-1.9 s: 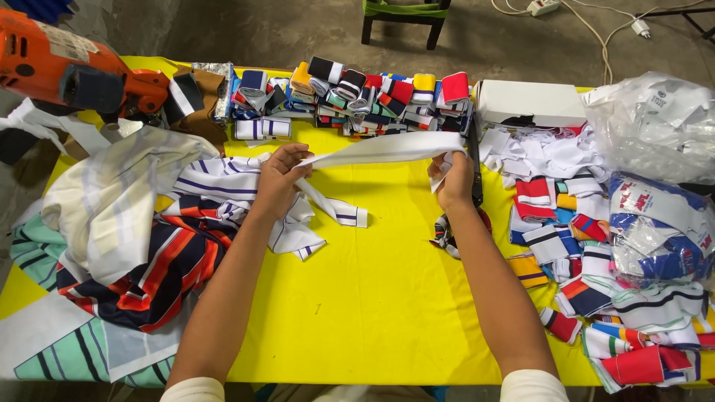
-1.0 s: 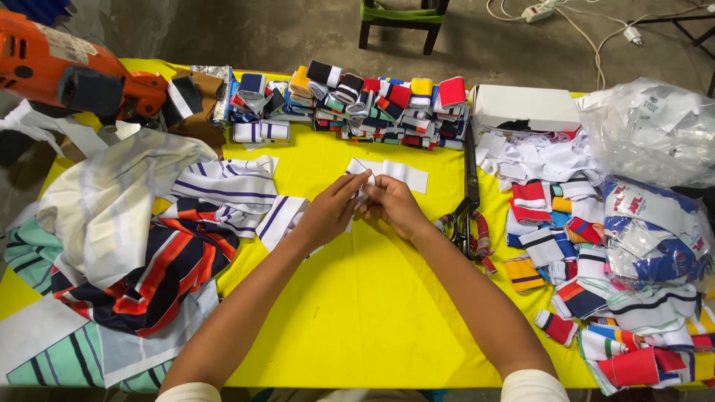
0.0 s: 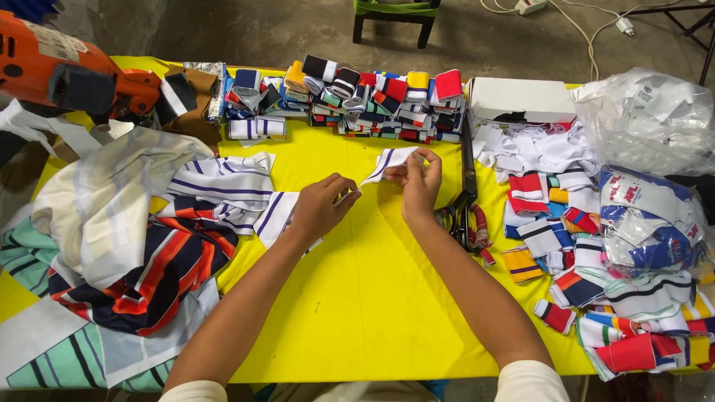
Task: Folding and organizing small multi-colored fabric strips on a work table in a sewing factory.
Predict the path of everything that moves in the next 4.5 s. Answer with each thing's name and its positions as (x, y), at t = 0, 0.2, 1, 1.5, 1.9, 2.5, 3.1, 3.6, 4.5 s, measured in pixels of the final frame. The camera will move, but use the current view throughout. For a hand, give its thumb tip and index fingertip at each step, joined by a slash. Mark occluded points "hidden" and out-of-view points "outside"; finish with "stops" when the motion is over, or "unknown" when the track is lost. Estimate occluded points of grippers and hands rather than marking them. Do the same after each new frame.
long white fabric strip with purple stripes: (391, 162) (379, 169) (378, 173) (356, 162) (357, 162) (377, 176) (372, 175) (367, 169) (370, 126)
left hand: (355, 194)/(357, 189) (348, 185)/(351, 181) (350, 188)/(350, 186) (301, 169)/(299, 165) (301, 165)/(310, 160) (326, 180)/(320, 140) (348, 191)/(346, 167) (329, 183)/(339, 181) (256, 143)/(261, 150)
right hand: (413, 156)/(418, 151) (385, 166)/(400, 153) (391, 170)/(380, 165) (407, 174)/(401, 156) (407, 173)/(399, 156) (395, 167)/(386, 150) (354, 193)/(340, 170) (390, 172)/(391, 134) (513, 109)/(517, 88)

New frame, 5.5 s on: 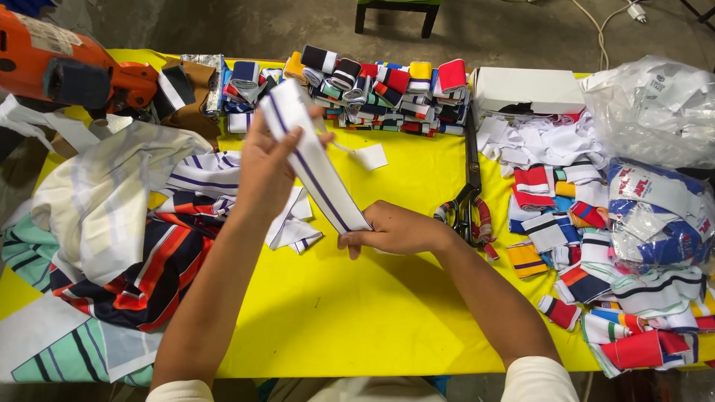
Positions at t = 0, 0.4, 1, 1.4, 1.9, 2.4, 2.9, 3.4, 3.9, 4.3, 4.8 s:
long white fabric strip with purple stripes: (311, 156) (295, 150) (324, 119) (344, 174) (348, 184) (378, 130) (373, 161) (405, 139) (370, 90) (404, 148) (389, 179)
left hand: (300, 134)/(281, 94) (132, 91)/(129, 82) (94, 111)/(111, 82) (162, 86)/(230, 85) (356, 188)/(361, 125) (397, 129)/(411, 106) (379, 112)/(376, 116) (414, 159)/(403, 82) (309, 121)/(300, 25) (336, 108)/(326, 72) (380, 146)/(389, 122)
right hand: (342, 235)/(351, 259) (444, 200)/(424, 211) (516, 102)/(513, 107) (472, 127)/(469, 133) (344, 209)/(343, 195) (383, 128)/(370, 131) (386, 148)/(372, 117) (441, 81)/(439, 85) (492, 82)/(485, 82) (525, 77)/(520, 79) (396, 135)/(385, 131)

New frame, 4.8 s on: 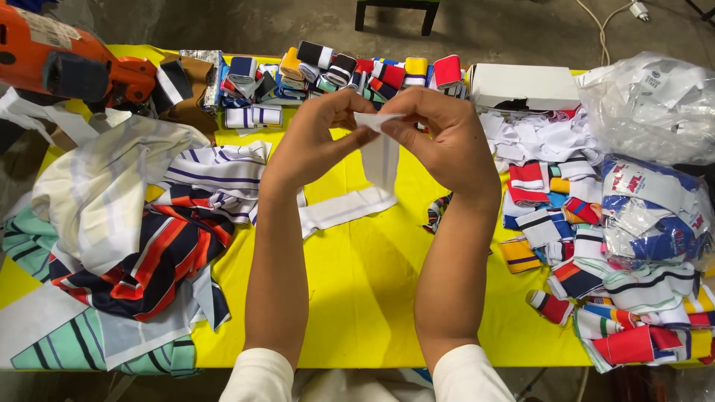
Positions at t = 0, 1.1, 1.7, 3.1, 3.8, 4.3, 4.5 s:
long white fabric strip with purple stripes: (380, 168) (364, 167) (359, 167) (362, 162) (369, 162) stops
left hand: (372, 135)/(381, 112) (366, 110)/(375, 100) (361, 108)/(365, 108) (363, 102)/(357, 94) (366, 115)/(363, 101) (360, 109)/(357, 98) (352, 105)/(361, 106)
right hand: (386, 124)/(375, 119) (385, 109)/(375, 111) (383, 109)/(373, 112) (374, 115)/(372, 102) (376, 114)/(377, 96) (380, 111)/(378, 93) (385, 106)/(378, 102)

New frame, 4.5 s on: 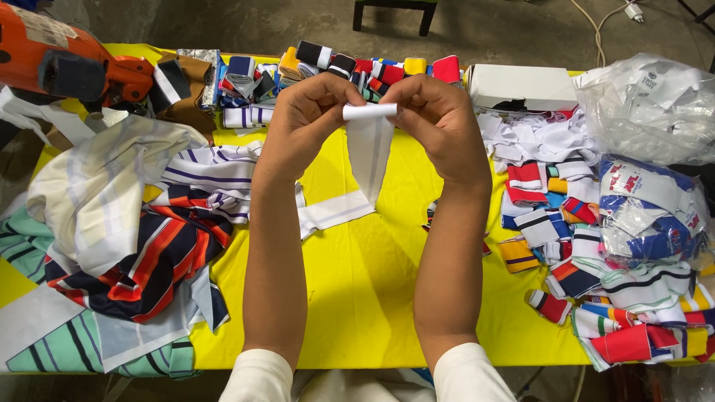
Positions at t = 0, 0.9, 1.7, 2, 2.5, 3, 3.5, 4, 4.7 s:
long white fabric strip with purple stripes: (370, 162) (373, 161) (375, 129) (404, 135) (370, 148) (366, 145) (367, 144) (363, 144) (361, 142)
left hand: (353, 105)/(362, 107) (370, 104)/(370, 104) (370, 127)/(374, 87) (355, 122)/(361, 84) (375, 109)/(364, 117) (364, 95)/(360, 98) (365, 88)/(362, 84) (365, 83)/(363, 88) (369, 84)/(367, 78)
right hand: (387, 106)/(379, 102) (374, 106)/(386, 95) (449, 64)/(455, 60) (494, 61)/(498, 57) (377, 102)/(378, 96) (373, 101)/(372, 89) (371, 103)/(374, 108) (372, 101)/(369, 103) (370, 98)/(368, 97)

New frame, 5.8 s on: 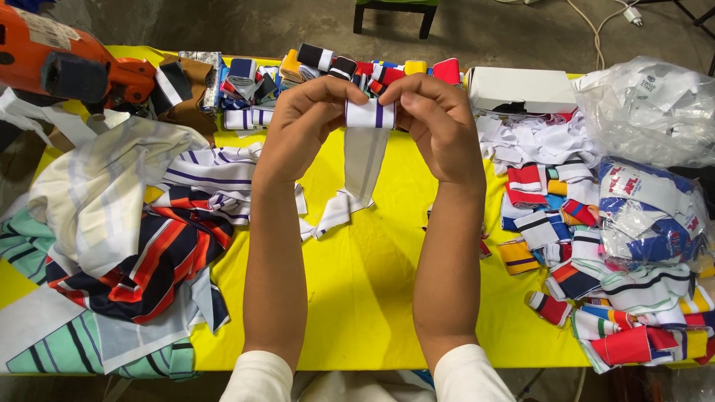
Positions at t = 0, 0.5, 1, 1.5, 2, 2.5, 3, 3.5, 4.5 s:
left hand: (338, 105)/(363, 102) (365, 102)/(368, 99) (355, 87)/(359, 84) (362, 95)/(365, 88) (359, 88)/(360, 87) (363, 94)/(365, 94) (370, 107)/(371, 114) (360, 101)/(366, 89) (361, 93)/(361, 97)
right hand: (406, 96)/(383, 101) (377, 104)/(382, 93) (366, 105)/(364, 97) (370, 110)/(368, 99) (371, 106)/(367, 96) (376, 115)/(373, 108) (381, 110)/(379, 99) (384, 103)/(386, 93) (372, 101)/(372, 99)

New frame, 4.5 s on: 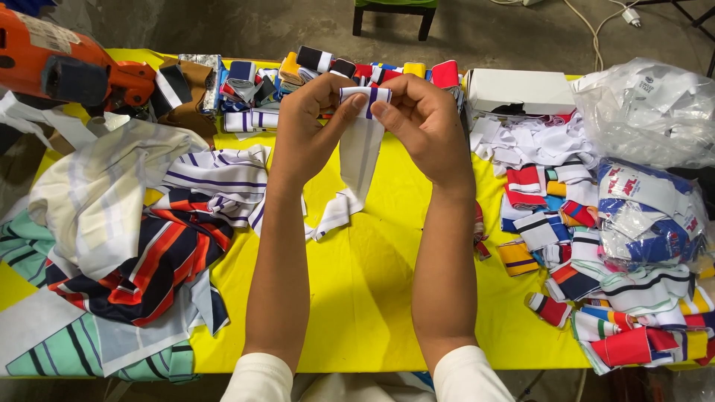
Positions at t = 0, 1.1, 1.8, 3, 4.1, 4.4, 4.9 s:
long white fabric strip with purple stripes: (360, 143) (364, 142) (368, 138) (274, 130) (335, 126) (386, 139) (385, 131)
left hand: (361, 96)/(361, 99) (365, 98)/(368, 88) (369, 91)/(372, 85) (195, 69)/(206, 71) (326, 76)/(325, 71) (396, 101)/(392, 95) (393, 105)/(389, 96)
right hand: (373, 104)/(373, 102) (375, 107)/(371, 97) (391, 87)/(379, 92) (315, 187)/(296, 170) (412, 105)/(415, 93) (398, 109)/(394, 90) (395, 107)/(393, 100)

